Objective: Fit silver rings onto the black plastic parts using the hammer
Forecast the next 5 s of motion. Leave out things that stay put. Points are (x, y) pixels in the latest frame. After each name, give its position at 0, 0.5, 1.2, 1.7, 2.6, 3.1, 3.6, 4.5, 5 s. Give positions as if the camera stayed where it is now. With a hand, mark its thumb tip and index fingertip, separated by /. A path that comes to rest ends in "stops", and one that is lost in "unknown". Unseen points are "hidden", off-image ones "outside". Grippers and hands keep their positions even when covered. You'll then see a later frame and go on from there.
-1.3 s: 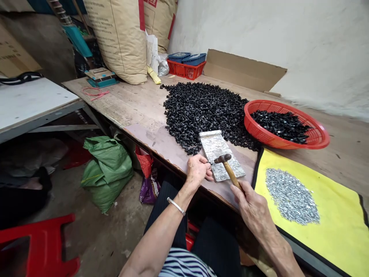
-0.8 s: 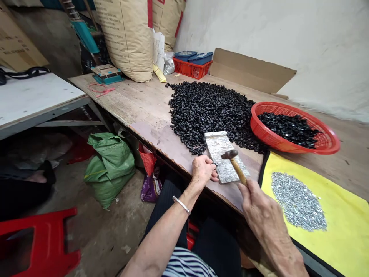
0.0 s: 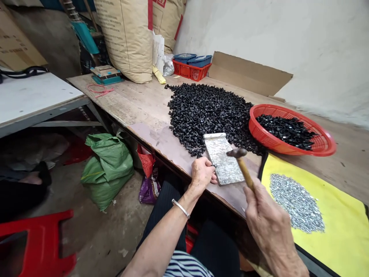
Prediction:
wooden-handled hammer: (251, 185) (232, 188) (239, 189) (248, 195) stops
small black plastic part: (214, 168) (212, 167) (214, 174) (221, 194) hidden hidden hidden hidden hidden
tiny silver ring: hidden hidden hidden hidden hidden hidden hidden (232, 196) (221, 191)
left hand: (214, 169)/(212, 168) (215, 169)/(212, 168) (216, 176)/(212, 175) (224, 196)/(217, 197) (212, 200)/(210, 197) (192, 160)/(193, 158) (203, 159)/(203, 155) (222, 181)/(215, 179) (222, 190)/(217, 187)
right hand: (243, 189)/(243, 175) (236, 192)/(234, 179) (235, 182)/(233, 180) (228, 201)/(222, 194) (300, 143)/(287, 150) (286, 202)/(284, 209) unknown

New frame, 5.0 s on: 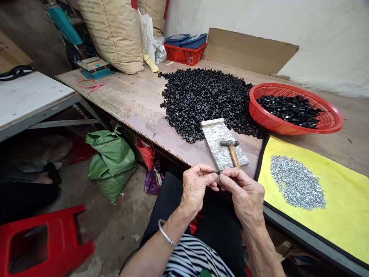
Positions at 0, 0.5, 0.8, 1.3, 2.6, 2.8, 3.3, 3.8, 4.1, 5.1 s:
wooden-handled hammer: (236, 164) (236, 164) (236, 164) (236, 164) (248, 172) (243, 175) (245, 191) stops
small black plastic part: (218, 177) (220, 177) (219, 178) (217, 162) (213, 153) (213, 154) (211, 156) (205, 160) (211, 163) (220, 168)
tiny silver ring: (219, 175) (219, 170) (219, 167) (219, 162) hidden hidden hidden hidden (214, 162) (221, 168)
left hand: (220, 174)/(214, 172) (223, 179)/(220, 178) (223, 179)/(221, 179) (220, 163)/(215, 163) (214, 156)/(212, 155) (213, 156)/(212, 154) (214, 159)/(210, 157) (207, 162)/(204, 162) (215, 165)/(211, 165) (223, 171)/(220, 170)
right hand: (220, 175)/(222, 178) (222, 177)/(225, 176) (223, 177)/(226, 176) (231, 164)/(234, 163) (243, 175)/(244, 173) (240, 172)/(240, 165) (231, 160)/(229, 159) (223, 157)/(222, 160) (218, 161)/(217, 163) (223, 169)/(226, 169)

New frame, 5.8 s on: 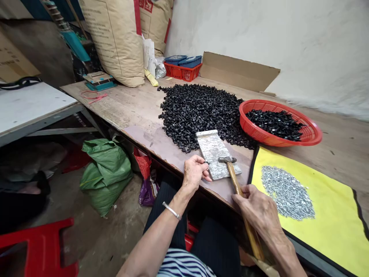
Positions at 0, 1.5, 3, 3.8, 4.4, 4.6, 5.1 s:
wooden-handled hammer: (238, 192) (224, 182) (233, 181) (234, 187) stops
small black plastic part: (207, 163) (205, 163) (208, 172) (212, 186) hidden hidden hidden
tiny silver ring: (209, 163) hidden (212, 172) hidden hidden hidden hidden
left hand: (211, 164)/(205, 163) (208, 166)/(205, 164) (211, 175)/(206, 174) (213, 190)/(210, 188) (185, 173)/(184, 173) (176, 155)/(176, 155) (188, 151)/(188, 151)
right hand: (236, 195)/(239, 195) (231, 187)/(231, 185) (231, 182)/(230, 177) (216, 185)/(216, 193) (276, 162)/(281, 164) (279, 190)/(279, 192) (292, 188)/(291, 192)

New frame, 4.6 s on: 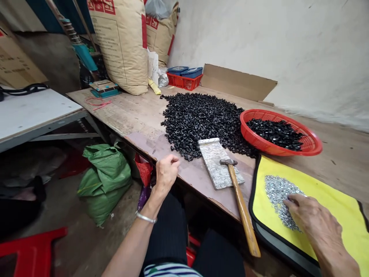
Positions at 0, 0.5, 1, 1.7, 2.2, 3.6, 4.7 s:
small black plastic part: hidden hidden (196, 162) (204, 179) (211, 187) (212, 195) (222, 192)
tiny silver ring: hidden (295, 201) (236, 198) (222, 197) (213, 188) (214, 194) (223, 192)
left hand: (180, 162)/(180, 163) (191, 159)/(192, 159) (197, 161)/(193, 163) (209, 177)/(203, 174) (213, 186)/(208, 184) (216, 196)/(212, 193) (223, 194)/(220, 191)
right hand: (285, 201)/(285, 204) (299, 200)/(298, 203) (238, 198)/(239, 207) (222, 194)/(223, 202) (216, 187)/(216, 193) (215, 194)/(217, 192) (229, 192)/(230, 191)

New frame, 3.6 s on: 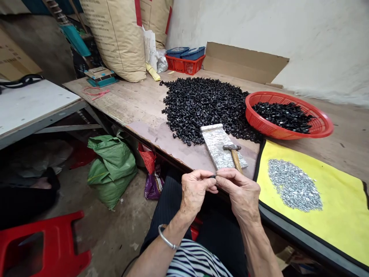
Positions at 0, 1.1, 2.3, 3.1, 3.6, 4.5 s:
wooden-handled hammer: (238, 168) (238, 168) (242, 178) (252, 174) (233, 176) (240, 176)
small black plastic part: (214, 178) (224, 175) (212, 156) stops
tiny silver ring: (216, 177) (225, 175) hidden hidden hidden (214, 158)
left hand: (218, 179)/(214, 176) (225, 176)/(222, 174) (216, 159)/(211, 157) (215, 159)/(211, 157) (213, 161)/(211, 157) (213, 161)/(208, 159)
right hand: (217, 177)/(219, 175) (231, 174)/(232, 174) (242, 185)/(240, 180) (246, 185)/(248, 172) (238, 187)/(237, 177) (239, 177)/(235, 173)

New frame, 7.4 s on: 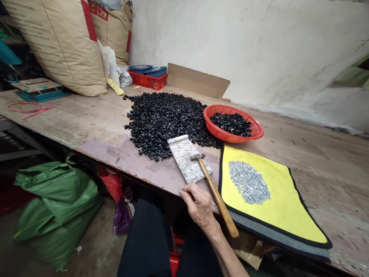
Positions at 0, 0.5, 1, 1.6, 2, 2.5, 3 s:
small black plastic part: hidden hidden hidden (163, 177) (159, 195) (162, 216) (172, 220)
right hand: (184, 191)/(182, 196) (182, 192)/(182, 197) (155, 162)/(154, 162) (164, 177)/(168, 179) (159, 199)/(163, 199) (165, 218)/(164, 211) (173, 223)/(172, 225)

